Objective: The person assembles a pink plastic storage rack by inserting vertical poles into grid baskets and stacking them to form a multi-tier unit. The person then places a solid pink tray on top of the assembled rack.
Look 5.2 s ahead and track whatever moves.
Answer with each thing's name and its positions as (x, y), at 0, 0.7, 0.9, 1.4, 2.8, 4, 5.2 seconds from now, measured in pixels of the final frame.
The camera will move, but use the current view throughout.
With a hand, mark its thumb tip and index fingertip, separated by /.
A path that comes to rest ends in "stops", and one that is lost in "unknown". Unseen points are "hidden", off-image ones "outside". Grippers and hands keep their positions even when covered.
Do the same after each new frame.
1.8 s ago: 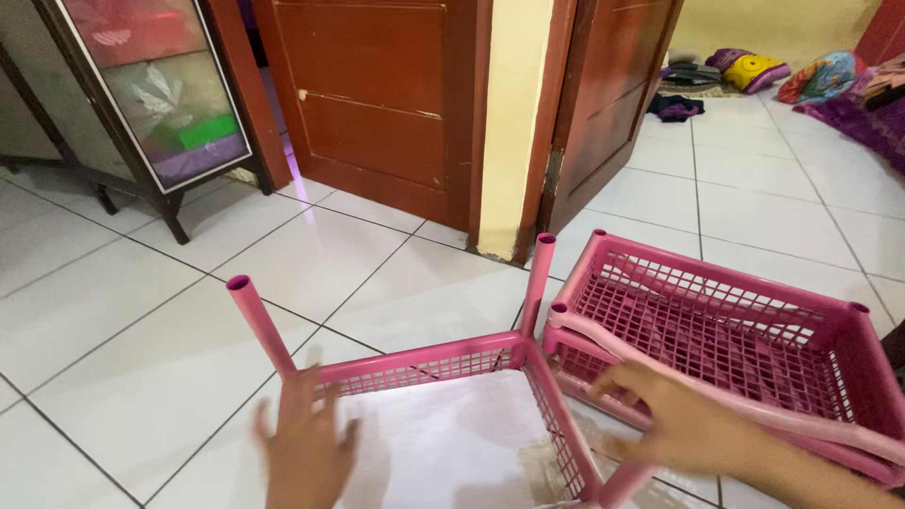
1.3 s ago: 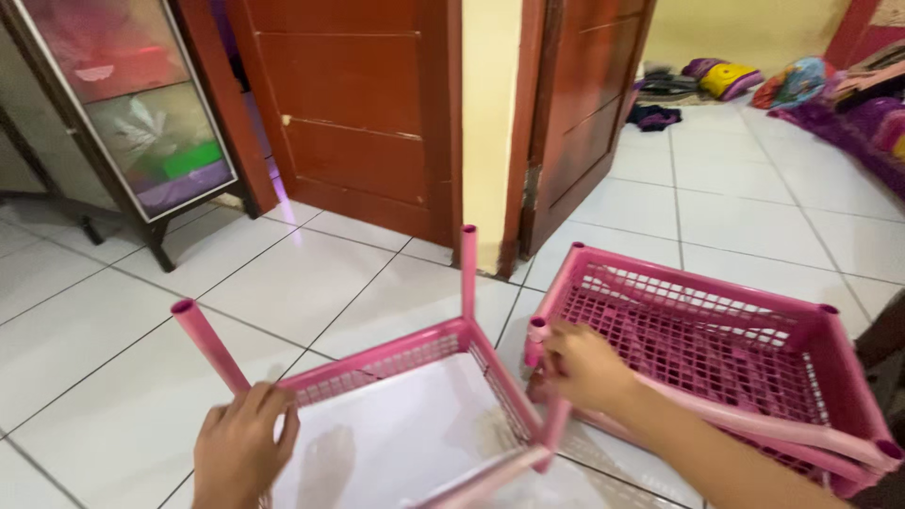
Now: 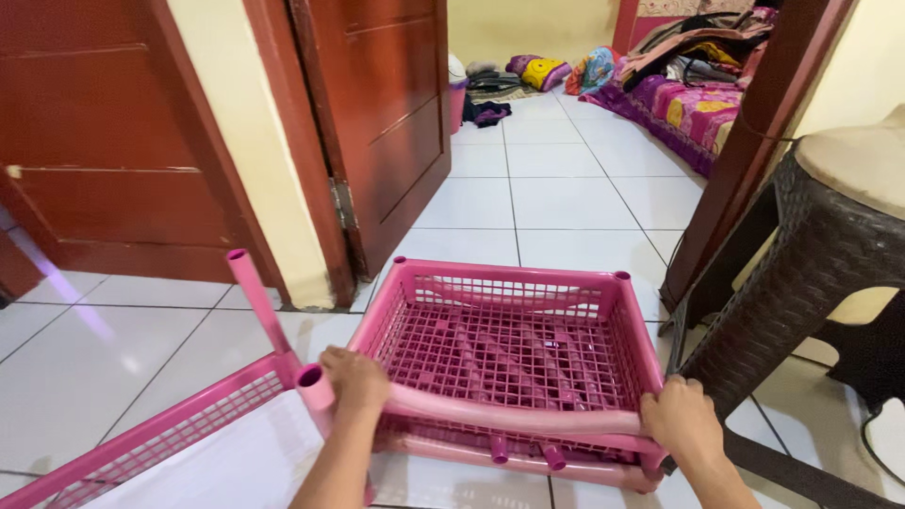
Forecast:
pink grid basket: (506, 353) (507, 354) (506, 351) (517, 362) (510, 382) (512, 379) (501, 372)
left hand: (379, 362)/(348, 356) (361, 370)/(343, 373) (363, 363)/(343, 373) (370, 395)/(351, 402) (376, 379)/(341, 380) (355, 372)/(346, 363) (371, 324)/(356, 322)
right hand: (648, 392)/(670, 391) (660, 385)/(676, 383) (658, 378)/(670, 376) (684, 407)/(698, 389) (648, 344)/(659, 329) (652, 345)/(671, 319) (642, 335)/(663, 308)

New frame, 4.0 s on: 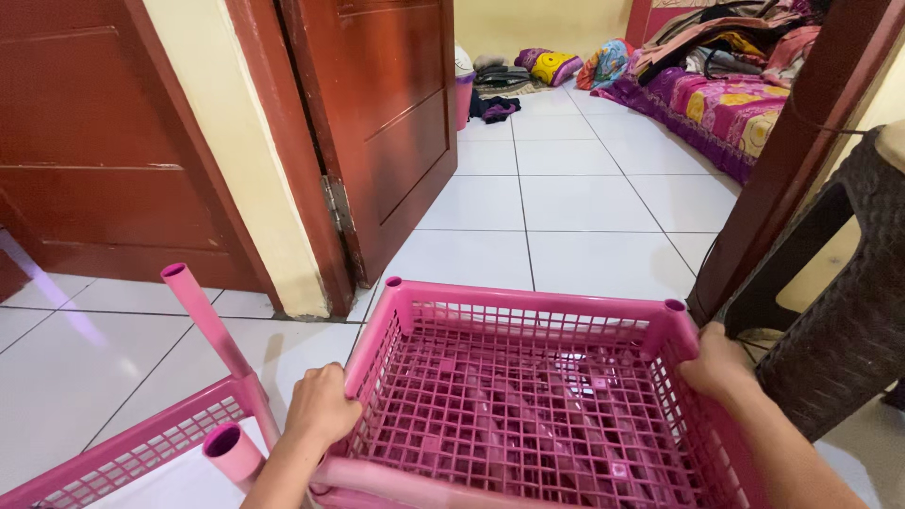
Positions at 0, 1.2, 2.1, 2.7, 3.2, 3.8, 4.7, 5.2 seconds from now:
left hand: (348, 399)/(339, 388) (370, 340)/(353, 338) (372, 340)/(350, 329) (370, 347)/(348, 330) (363, 351)/(344, 331) (388, 352)/(371, 343) (364, 366)/(361, 334) (351, 379)/(344, 342)
right hand: (687, 370)/(709, 340) (676, 360)/(700, 328) (685, 354)/(699, 312) (685, 370)/(699, 327) (680, 368)/(696, 322) (642, 349)/(650, 296) (591, 339)/(612, 313) (713, 428)/(719, 394)

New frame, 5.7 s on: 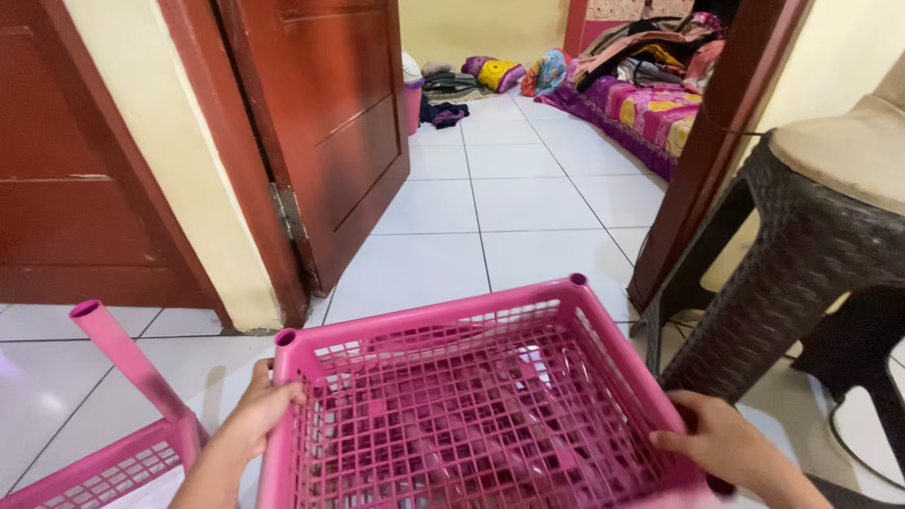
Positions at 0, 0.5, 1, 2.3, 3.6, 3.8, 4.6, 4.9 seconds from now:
pink grid basket: (460, 417) (450, 417) (457, 406) (482, 396) (465, 383) (480, 358) outside outside
pink grid basket holding spare poles: hidden hidden hidden (483, 419) (463, 404) (452, 391) stops
left hand: (301, 399)/(288, 366) (286, 375)/(287, 371) (269, 390)/(291, 379) (313, 504)/(281, 479) (291, 466)/(283, 492) (300, 470)/(286, 472) outside unknown
right hand: (649, 437)/(657, 410) (673, 483)/(667, 429) (725, 429)/(679, 414) (724, 418)/(686, 406) (679, 414)/(648, 405) (691, 405)/(663, 394) (414, 262)/(411, 269) (213, 341)/(209, 350)

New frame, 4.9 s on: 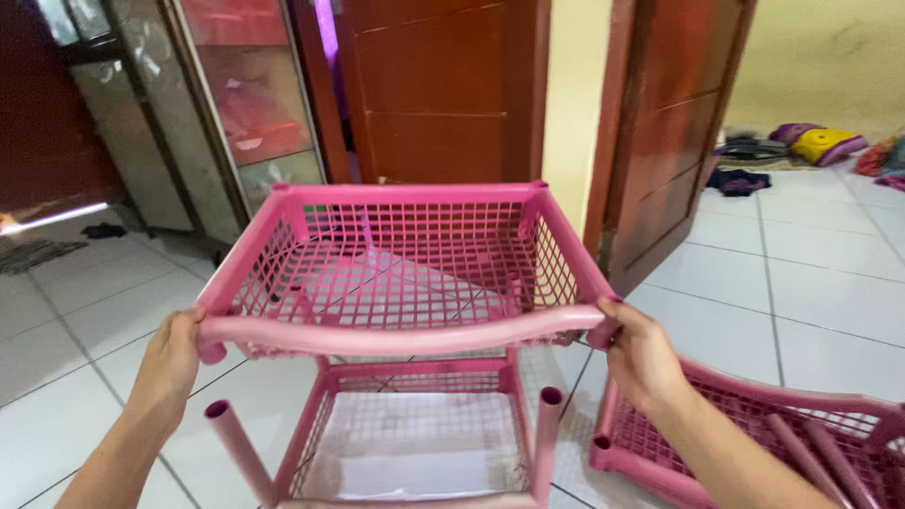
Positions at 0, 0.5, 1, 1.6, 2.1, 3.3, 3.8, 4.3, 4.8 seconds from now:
pink grid basket: (407, 269) (403, 318) (410, 321) (435, 310) (432, 314) (430, 317) (436, 320) (431, 327) (439, 322)
left hand: (191, 311)/(212, 323) (201, 365)/(223, 364) (219, 364)/(242, 370) (245, 367)/(278, 367) (250, 363)/(287, 375) (250, 375)/(270, 370) (254, 376)/(283, 373) (246, 384)/(265, 381) (251, 380)/(262, 379)
right hand: (609, 303)/(601, 308) (579, 347)/(569, 346) (585, 345)/(584, 352) (620, 317)/(612, 318) (621, 318)/(614, 323) (626, 328)/(614, 332) (632, 334)/(618, 337) (631, 342)/(615, 341) (632, 349)/(621, 347)

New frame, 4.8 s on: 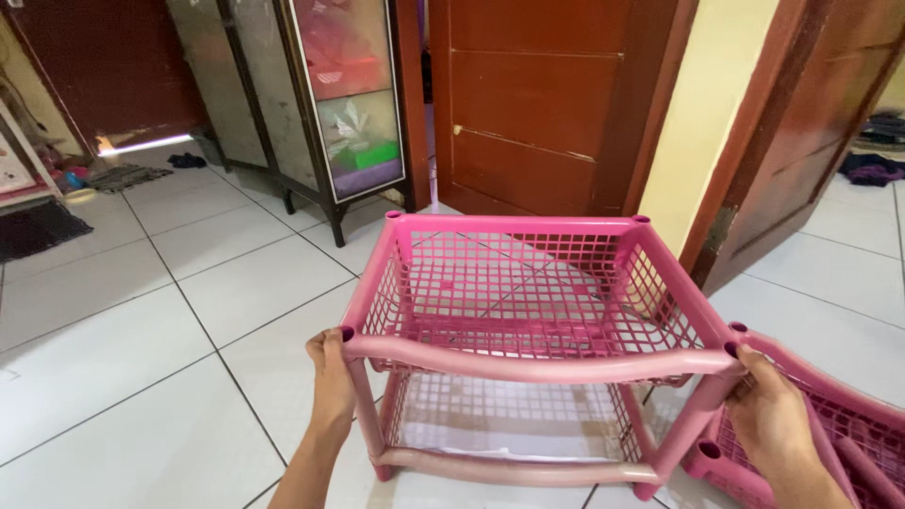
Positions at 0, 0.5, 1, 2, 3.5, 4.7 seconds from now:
pink rack base basket with poles and white liner: (509, 420) (509, 426) (516, 424) (502, 395) (519, 416) (500, 391)
pink grid basket: (526, 297) (518, 309) (539, 367) (517, 355) (517, 308) (499, 279)
left hand: (330, 334)/(339, 334) (337, 342)/(343, 329) (347, 347)/(340, 384) (366, 269)/(363, 285) (388, 297)/(369, 293) (477, 276)/(462, 228)
right hand: (750, 352)/(734, 348) (740, 358)/(731, 339) (776, 363)/(768, 361) (648, 291)/(647, 259) (692, 325)/(702, 294) (764, 285)/(788, 261)

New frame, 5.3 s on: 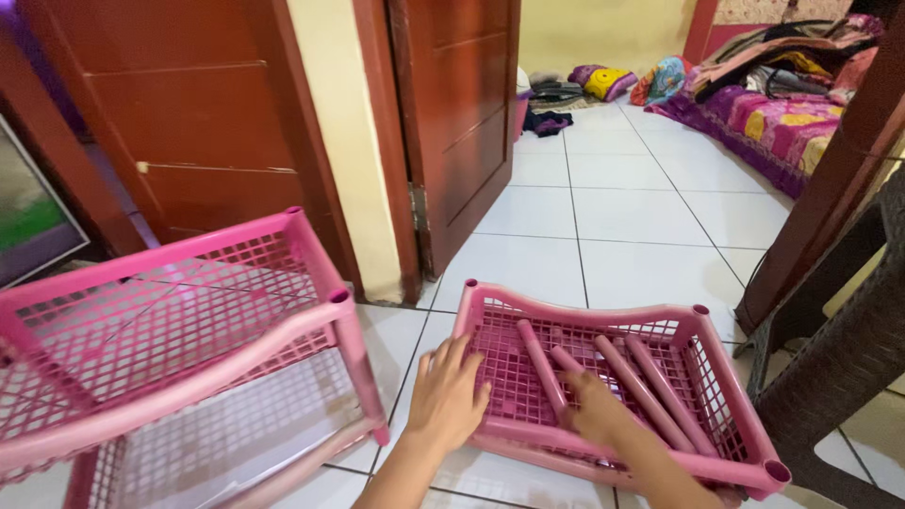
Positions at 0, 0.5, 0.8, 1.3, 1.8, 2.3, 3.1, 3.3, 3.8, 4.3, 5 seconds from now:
pink rack base basket with poles and white liner: (226, 431) (226, 431) (226, 431) (226, 431) (226, 431) (226, 431) (226, 431) (226, 431) (226, 431) (228, 460) (281, 447)
pink grid basket: (163, 332) (163, 332) (163, 332) (160, 335) (170, 334) (158, 338) (156, 334) (154, 336) (144, 338) (147, 337) (212, 330)
pink plastic pole: (543, 370) (552, 361) (556, 290) (406, 193) (349, 215) (316, 225) (324, 221) (322, 219) (324, 212) (350, 194) (390, 179)
left hand: (486, 386)/(478, 356) (439, 379)/(437, 331) (327, 337)/(289, 302) (324, 345)/(310, 339) (327, 346)/(310, 338) (332, 343)/(313, 337) (342, 344)/(315, 343) (344, 343)/(315, 345) (343, 341)/(316, 342) (300, 344)/(259, 311) (104, 454)/(57, 453)
right hand: (569, 414)/(561, 378) (558, 410)/(563, 396) (557, 353)/(556, 325) (379, 254)/(380, 244) (361, 293)/(360, 278) (315, 232)/(328, 248) (317, 235)/(333, 257) (317, 231)/(329, 253) (324, 219)/(335, 231) (336, 201)/(361, 215) (548, 344)/(557, 323)

